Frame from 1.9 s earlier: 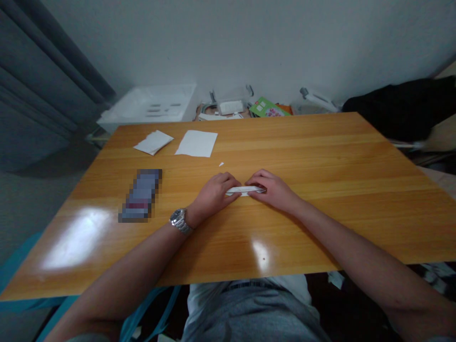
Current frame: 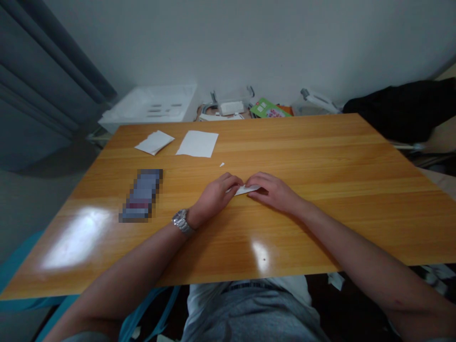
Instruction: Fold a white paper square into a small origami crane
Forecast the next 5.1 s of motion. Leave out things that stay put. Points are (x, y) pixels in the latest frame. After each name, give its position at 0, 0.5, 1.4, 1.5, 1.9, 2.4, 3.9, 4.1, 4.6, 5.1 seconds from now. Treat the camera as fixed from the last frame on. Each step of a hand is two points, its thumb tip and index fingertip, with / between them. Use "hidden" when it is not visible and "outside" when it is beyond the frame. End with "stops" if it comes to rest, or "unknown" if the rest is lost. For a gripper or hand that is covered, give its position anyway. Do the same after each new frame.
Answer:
left hand: (239, 187)/(243, 188) (236, 187)/(243, 190) (243, 190)/(242, 188) (242, 189)/(242, 187) (242, 189)/(241, 187) (243, 190)/(240, 189) (247, 203)/(250, 192) (243, 204)/(250, 191) stops
right hand: (250, 194)/(245, 191) (250, 191)/(247, 191) (251, 188)/(248, 190) (250, 189)/(248, 190) (250, 189)/(246, 189) (249, 190)/(248, 190) (255, 192)/(247, 183) (256, 191)/(247, 182) (255, 196)/(244, 182) (254, 187)/(246, 174)

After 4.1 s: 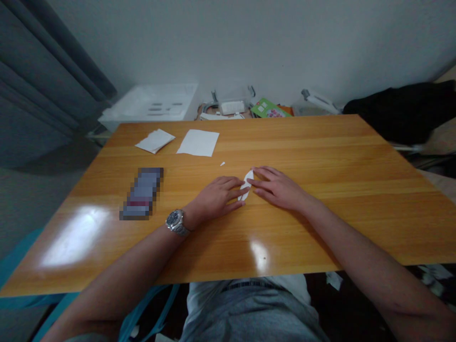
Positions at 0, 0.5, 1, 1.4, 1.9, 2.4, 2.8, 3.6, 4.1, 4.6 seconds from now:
left hand: (243, 203)/(251, 191) (244, 205)/(251, 193) (244, 207)/(251, 193) (244, 208)/(251, 193) (243, 213)/(251, 194) (243, 214)/(248, 199) (242, 210)/(248, 195) (241, 201)/(243, 188) (235, 189)/(233, 176) (239, 196)/(242, 182)
right hand: (256, 190)/(247, 182) (255, 195)/(244, 181) (254, 187)/(247, 173) (253, 190)/(245, 173) (252, 194)/(243, 178) (252, 194)/(244, 176) (254, 190)/(247, 172) (258, 187)/(251, 171) (252, 200)/(243, 183) (252, 202)/(243, 185)

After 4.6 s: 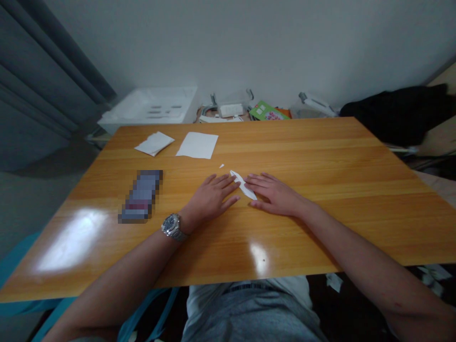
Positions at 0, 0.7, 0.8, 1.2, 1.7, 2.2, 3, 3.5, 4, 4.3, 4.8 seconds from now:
left hand: (238, 198)/(241, 184) (240, 202)/(246, 190) (240, 202)/(245, 190) (239, 202)/(245, 190) (239, 203)/(245, 191) (239, 203)/(248, 190) (243, 197)/(244, 191) (243, 196)/(241, 195) stops
right hand: (251, 204)/(243, 187) (250, 200)/(242, 184) (250, 199)/(242, 185) (249, 200)/(242, 184) (250, 197)/(242, 185) (253, 193)/(243, 191) (250, 194)/(244, 193) (248, 195)/(245, 195) (247, 192)/(246, 192) stops

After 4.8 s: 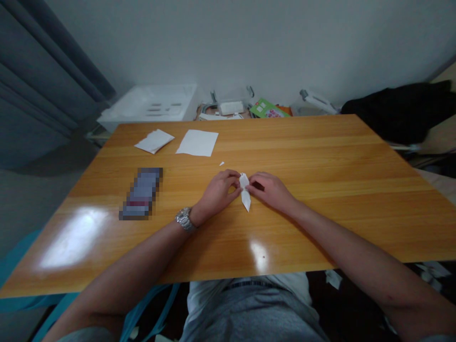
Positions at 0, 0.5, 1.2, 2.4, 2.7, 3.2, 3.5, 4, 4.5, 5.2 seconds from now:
folded white origami paper: (245, 192) (245, 191) (245, 189) (240, 185) stops
left hand: (241, 188)/(240, 190) (240, 189)/(238, 188) (240, 186)/(238, 183) (244, 189)/(243, 182) (240, 188)/(244, 182) (241, 189)/(243, 187) (240, 189)/(244, 186) (241, 196)/(245, 187) (241, 200)/(246, 188) (240, 201)/(246, 188)
right hand: (247, 188)/(249, 189) (248, 187)/(251, 185) (247, 187)/(251, 188) (247, 189)/(242, 186) (249, 186)/(244, 184) (250, 187)/(246, 188) (252, 185)/(249, 187) (254, 184)/(252, 186) (252, 187)/(249, 183) (244, 200)/(243, 177)

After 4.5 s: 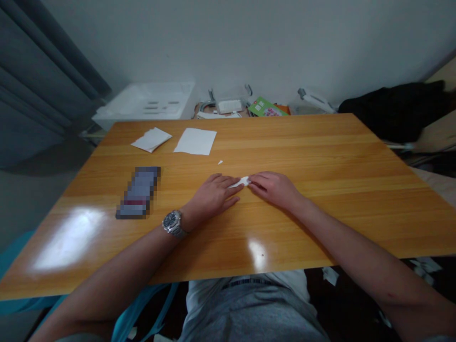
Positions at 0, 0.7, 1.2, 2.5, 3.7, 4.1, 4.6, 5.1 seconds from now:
left hand: (239, 199)/(245, 186) (239, 200)/(244, 186) (238, 200)/(245, 186) (237, 201)/(243, 184) (237, 190)/(239, 185) (238, 189)/(238, 185) (235, 186)/(239, 182) (235, 192)/(246, 185)
right hand: (250, 185)/(247, 182) (243, 199)/(242, 176) (249, 192)/(248, 173) (241, 194)/(239, 174) (249, 188)/(243, 184) (249, 188)/(243, 185) (250, 183)/(247, 183) (249, 180)/(247, 181)

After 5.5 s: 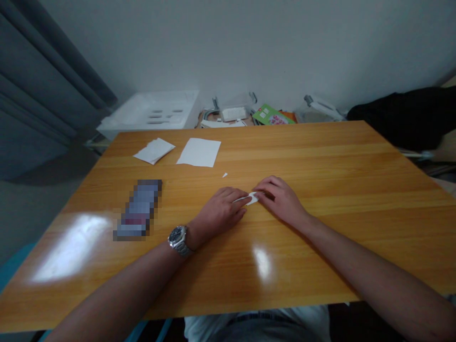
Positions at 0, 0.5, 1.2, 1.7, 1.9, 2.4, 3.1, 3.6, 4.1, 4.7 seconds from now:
left hand: (245, 210)/(253, 200) (247, 209)/(250, 201) (245, 211)/(247, 198) (242, 207)/(249, 198) (247, 208)/(249, 201) (247, 208)/(249, 201) (245, 202)/(246, 201) (246, 201)/(246, 196) stops
right hand: (257, 194)/(254, 192) (254, 202)/(248, 200) (255, 205)/(248, 204) (256, 204)/(250, 203) (255, 204)/(248, 203) (254, 206)/(249, 205) (252, 203)/(251, 204) (252, 200)/(251, 198) (253, 203)/(247, 198) (254, 204)/(246, 195)

